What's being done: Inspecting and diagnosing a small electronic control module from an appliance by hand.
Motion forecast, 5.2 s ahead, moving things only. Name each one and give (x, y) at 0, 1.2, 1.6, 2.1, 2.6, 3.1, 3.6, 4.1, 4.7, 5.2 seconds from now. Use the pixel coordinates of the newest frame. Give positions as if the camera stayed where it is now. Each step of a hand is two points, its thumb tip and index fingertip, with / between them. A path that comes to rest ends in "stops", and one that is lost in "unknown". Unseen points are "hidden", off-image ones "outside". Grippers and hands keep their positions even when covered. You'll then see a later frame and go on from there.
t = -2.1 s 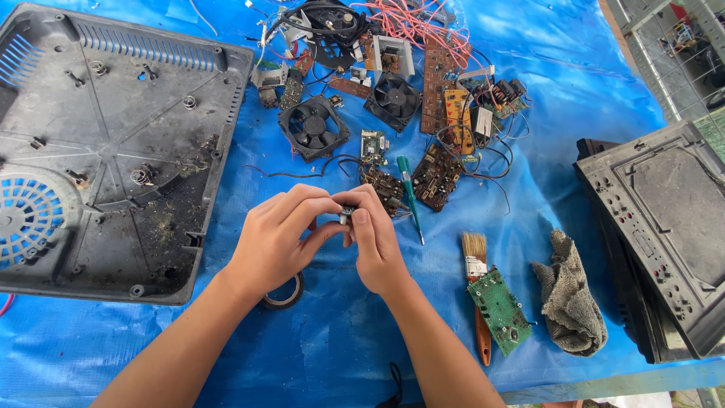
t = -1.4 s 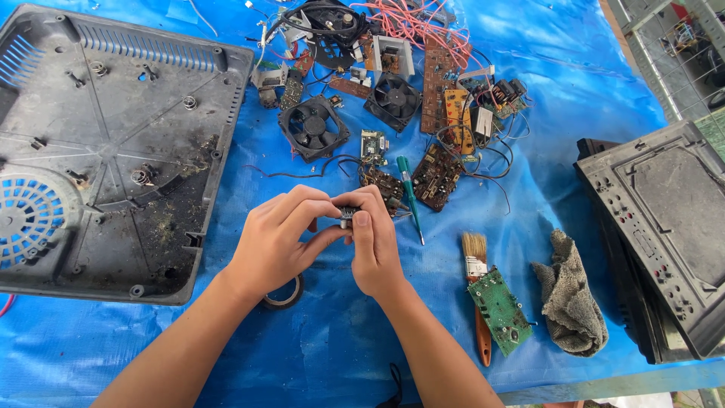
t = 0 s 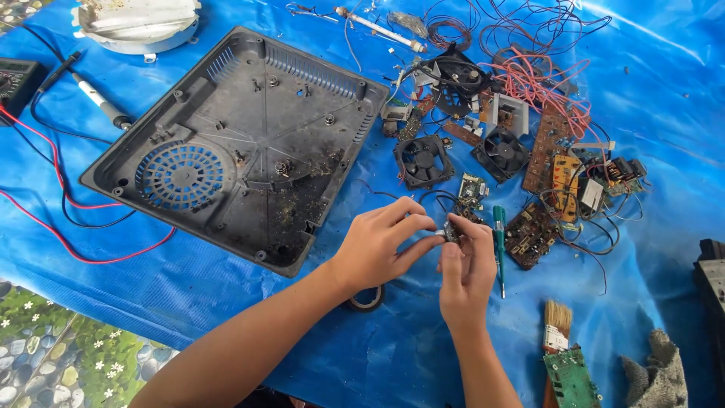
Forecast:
small dark control module: (450, 232) (454, 231) (443, 221) (439, 224) (418, 230) (409, 223) stops
small green circuit board with white connector: (471, 190) (471, 190) (471, 190) (471, 190) (471, 190) (471, 190) (471, 190) (471, 190) (496, 195) (465, 173)
small brown circuit board with black wire: (470, 219) (470, 219) (470, 219) (470, 219) (470, 219) (470, 219) (483, 228) (512, 216) stops
green tester screwdriver: (500, 247) (500, 247) (500, 247) (500, 247) (500, 247) (500, 247) (527, 227) (533, 262) stops
dark brown rectangular circuit board: (530, 235) (530, 235) (530, 235) (530, 235) (530, 235) (530, 235) (549, 245) (561, 252) stops
left hand: (439, 237)/(433, 229) (449, 256)/(449, 214) (436, 234)/(439, 211) (429, 223)/(438, 213) (422, 215)/(423, 217) (412, 208)/(425, 186) (415, 210)/(424, 191) (451, 195)/(472, 182) (473, 197)/(481, 178) (444, 165)/(447, 166)
right hand: (460, 242)/(449, 219) (458, 243)/(465, 216) (467, 237)/(459, 214) (458, 231)/(452, 223) (440, 233)/(434, 228) (506, 230)/(506, 208) (475, 236)/(485, 216) (436, 233)/(451, 214) (439, 231)/(443, 228) (450, 227)/(465, 205)

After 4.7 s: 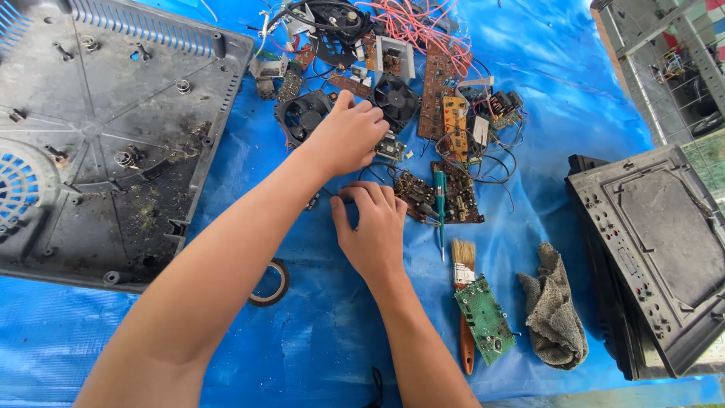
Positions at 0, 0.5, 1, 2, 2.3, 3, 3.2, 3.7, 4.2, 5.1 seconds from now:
small green circuit board with white connector: (391, 148) (342, 133) (336, 157) (322, 194) (327, 198) (324, 203) (318, 202) stops
left hand: (371, 154)/(374, 133) (324, 125)/(326, 127) (319, 172)/(325, 142) (315, 197)/(319, 192) (316, 206)/(318, 185) (312, 201)/(312, 196) (303, 201)/(309, 198) stops
right hand: (335, 200)/(339, 194) (343, 194)/(355, 166) (374, 183)/(385, 157) (337, 203)/(325, 196) (321, 208)/(319, 203) (331, 217)/(333, 217) (326, 213)/(324, 213) stops

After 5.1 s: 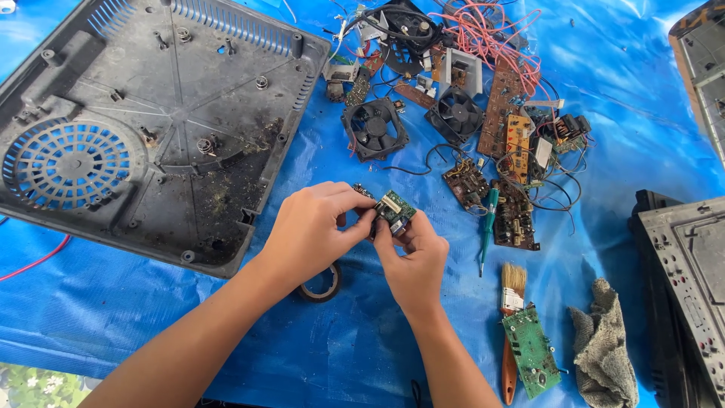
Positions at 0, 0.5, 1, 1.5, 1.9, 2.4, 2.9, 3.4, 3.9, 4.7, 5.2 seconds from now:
small green circuit board with white connector: (393, 213) (395, 212) (391, 211) (390, 213) (396, 211) (395, 209) (400, 213) (400, 213) (405, 213) (402, 210) (418, 203)
left hand: (371, 209)/(374, 208) (371, 209)/(376, 206) (372, 200)/(378, 209) (373, 207)/(373, 221) (383, 207)/(377, 217) (383, 215)/(363, 226) (388, 219)/(373, 234) (392, 216)/(378, 238) (395, 209)/(390, 231) (384, 205)/(374, 233) (381, 195)/(384, 214)
right hand: (386, 222)/(385, 218) (387, 222)/(385, 219) (383, 215)/(377, 214) (387, 220)/(379, 207) (390, 217)/(382, 203) (392, 223)/(383, 209) (393, 223)/(383, 209) (394, 225)/(385, 199) (398, 222)/(388, 202) (398, 219)/(388, 205) (417, 208)/(410, 197)

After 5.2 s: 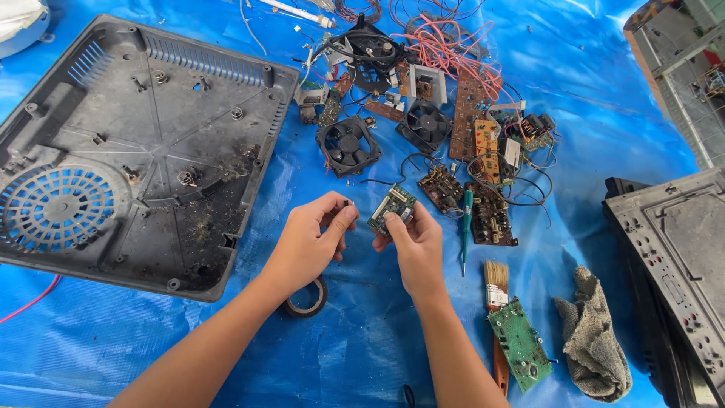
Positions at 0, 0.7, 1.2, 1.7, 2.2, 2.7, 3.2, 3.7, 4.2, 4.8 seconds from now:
small green circuit board with white connector: (392, 211) (397, 208) (389, 213) (382, 220) (375, 220) (382, 220) (386, 217) (376, 223) (379, 223) (383, 225)
left hand: (352, 206)/(357, 224) (377, 85)/(339, 55) (345, 201)/(357, 195) (359, 216)/(363, 213) (352, 213)/(351, 219) (361, 211)/(342, 231) (371, 220)/(371, 207) (363, 217)/(364, 222) (364, 217)/(368, 220) (361, 207)/(371, 216)
right hand: (392, 215)/(384, 206) (395, 211)/(389, 208) (386, 217)/(381, 210) (377, 229)/(374, 224) (370, 227)/(372, 236) (380, 226)/(375, 216) (375, 225)/(377, 229) (369, 231)/(379, 244) (372, 229)/(380, 241) (383, 230)/(376, 225)

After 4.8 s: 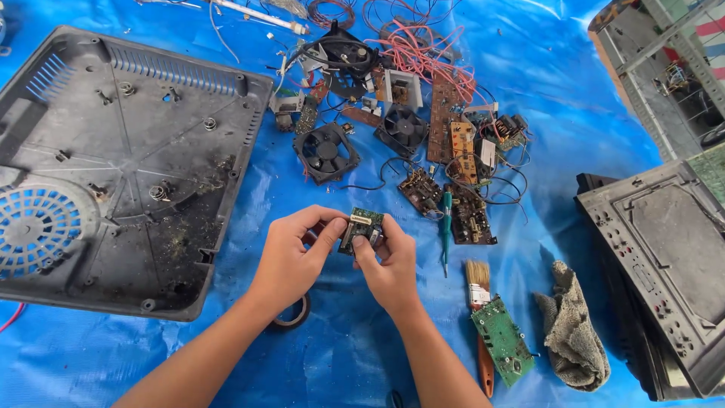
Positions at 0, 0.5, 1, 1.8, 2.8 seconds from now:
left hand: (339, 216)/(350, 223) (339, 215)/(349, 223) (338, 212)/(350, 223) (351, 245)/(353, 243) (350, 247)/(354, 228)
right hand: (363, 236)/(356, 232) (360, 236)/(354, 229) (360, 236)/(354, 232) (358, 234)/(364, 244) (362, 231)/(364, 241)

